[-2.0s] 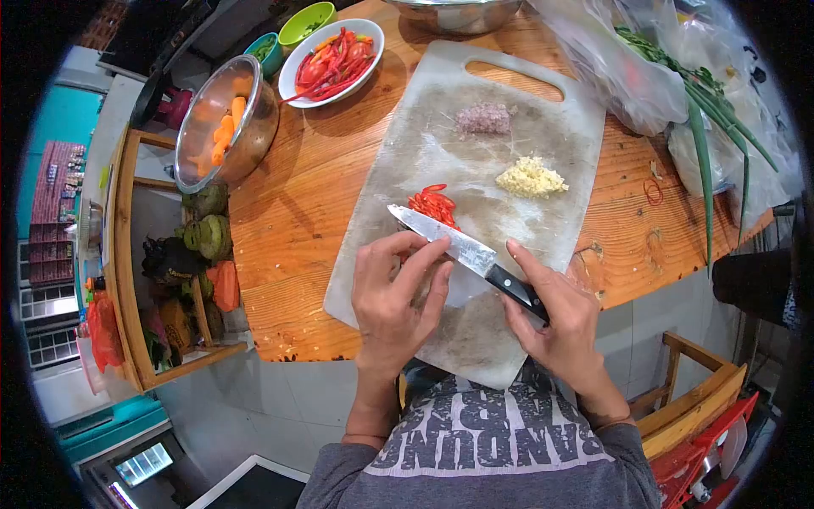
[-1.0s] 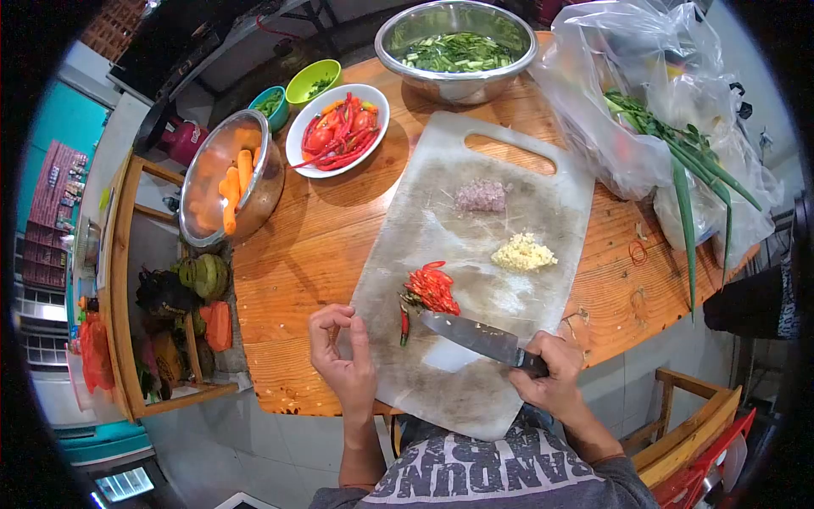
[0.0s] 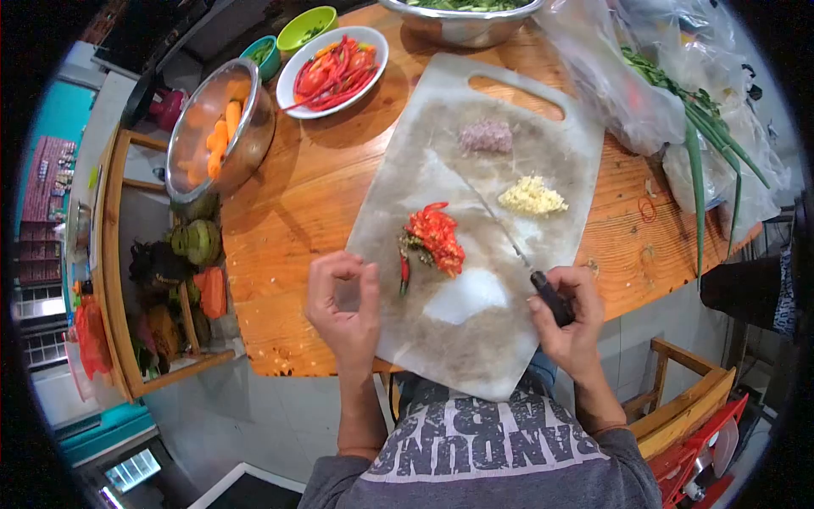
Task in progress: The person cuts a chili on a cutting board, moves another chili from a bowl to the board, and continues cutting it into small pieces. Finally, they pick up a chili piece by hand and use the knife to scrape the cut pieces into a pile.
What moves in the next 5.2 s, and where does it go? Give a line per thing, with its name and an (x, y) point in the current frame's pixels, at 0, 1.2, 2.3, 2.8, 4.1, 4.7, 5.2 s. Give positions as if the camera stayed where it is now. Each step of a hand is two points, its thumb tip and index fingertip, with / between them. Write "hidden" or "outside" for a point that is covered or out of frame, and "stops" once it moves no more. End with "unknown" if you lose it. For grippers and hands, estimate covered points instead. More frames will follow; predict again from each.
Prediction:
black-handled kitchen knife: (513, 244) (444, 290) (421, 269) (443, 277) (442, 279) (430, 277) (444, 290)
small red and dark green chili: (404, 274) (401, 271) (409, 264) (404, 249) (408, 255) (412, 257) (403, 248)
left hand: (368, 267)/(360, 273) (413, 269)/(409, 259) (409, 270)/(405, 265) (407, 267)/(403, 255) (414, 272)/(408, 267) (411, 272)/(408, 269) (405, 265)/(400, 260)
right hand: (525, 302)/(545, 266) (483, 351)/(458, 301) (463, 335)/(431, 278) (487, 337)/(461, 286) (481, 342)/(457, 289) (466, 342)/(440, 287) (482, 352)/(458, 298)

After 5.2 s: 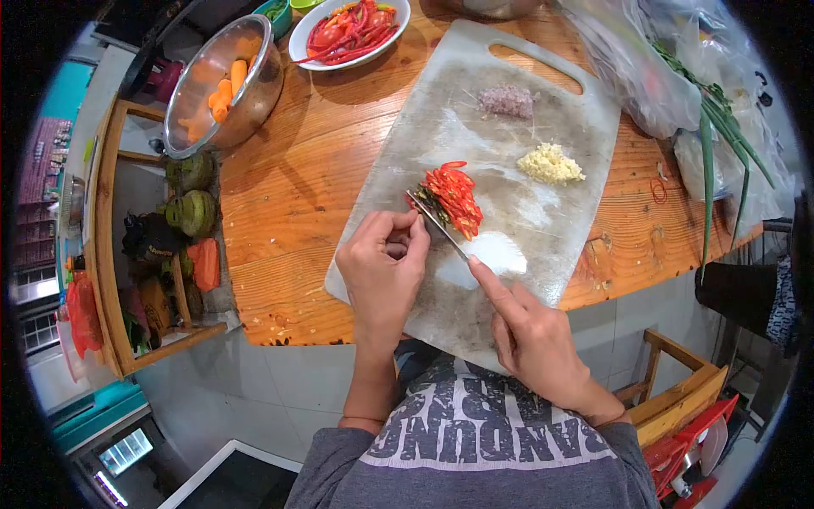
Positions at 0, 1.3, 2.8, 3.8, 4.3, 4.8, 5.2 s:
black-handled kitchen knife: (460, 252) (438, 232) (464, 233) (483, 233) (483, 229) (468, 254) (446, 255)
small red and dark green chili: (415, 209) (422, 222) (404, 222) (404, 222) (404, 222) (408, 216) (394, 223)
left hand: (419, 224)/(413, 219) (425, 228)/(419, 223) (395, 222)/(397, 206) (611, 328)/(655, 288) (115, 334)/(98, 322) (415, 235)/(398, 225) (403, 235)/(388, 223)
right hand: (496, 320)/(477, 259) (474, 301)/(451, 241) (494, 307)/(487, 243) (509, 275)/(513, 237) (505, 281)/(514, 237) (507, 310)/(490, 258) (486, 313)/(464, 261)

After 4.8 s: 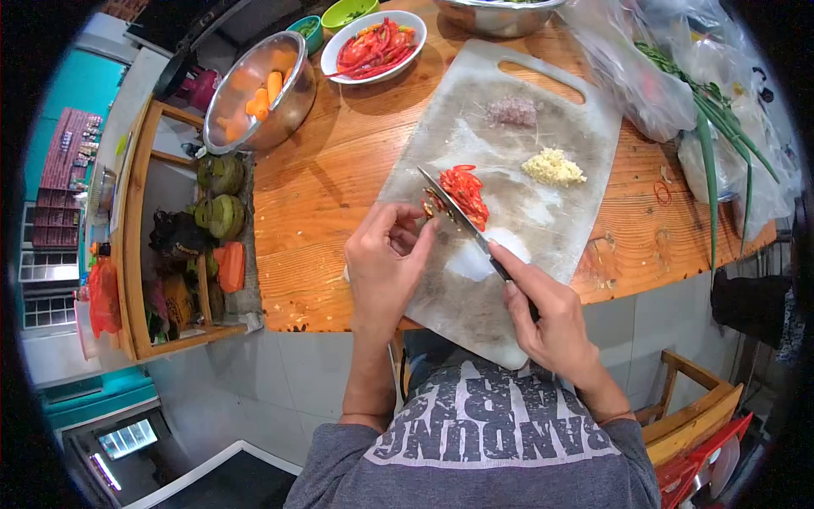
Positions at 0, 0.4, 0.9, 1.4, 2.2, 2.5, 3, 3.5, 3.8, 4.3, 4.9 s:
black-handled kitchen knife: (478, 238) (459, 241) (463, 241) (463, 237) (466, 238) (461, 243) (464, 244) (457, 242) (452, 236) (459, 242) (463, 239)
small red and dark green chili: (429, 214) (416, 221) (412, 216) (416, 216) (424, 215) (426, 218) (426, 210) stops
left hand: (432, 223)/(418, 215) (422, 225)/(410, 214) (421, 226)/(403, 221) (424, 220)/(413, 211) (432, 226)/(427, 210) stops
right hand: (514, 293)/(497, 240) (496, 298)/(474, 244) (499, 298)/(480, 245) (497, 294)/(480, 236) (497, 301)/(482, 240) (494, 306)/(475, 246) (498, 297)/(477, 244) (492, 296)/(468, 244) (487, 295)/(457, 241) (496, 296)/(469, 247) (503, 297)/(477, 243)

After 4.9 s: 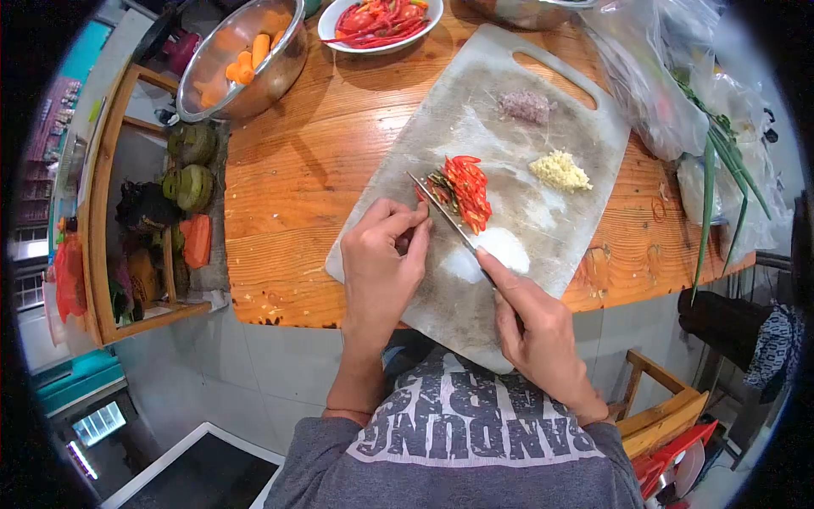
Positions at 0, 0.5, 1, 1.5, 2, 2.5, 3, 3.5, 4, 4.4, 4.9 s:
black-handled kitchen knife: (466, 239) (444, 227) (460, 228) (461, 225) (468, 239) (461, 240) (474, 232) (475, 238) (473, 237) (467, 234) (474, 231)
left hand: (427, 223)/(424, 207) (424, 224)/(423, 214) (432, 221)/(428, 211) (421, 180)/(414, 144) (401, 55)/(341, 7) (236, 132)/(240, 65) (675, 314)/(692, 256) (347, 170)/(370, 113) (427, 224)/(413, 221) (429, 214)/(415, 204) (416, 211)/(411, 203)
right hand: (501, 303)/(484, 247) (479, 288)/(453, 236) (494, 289)/(478, 235) (493, 285)/(480, 230) (492, 291)/(482, 240) (492, 293)/(479, 247) (496, 287)/(493, 234) (500, 281)/(503, 239) (503, 291)/(490, 241) (497, 291)/(482, 237) (503, 288)/(493, 233)

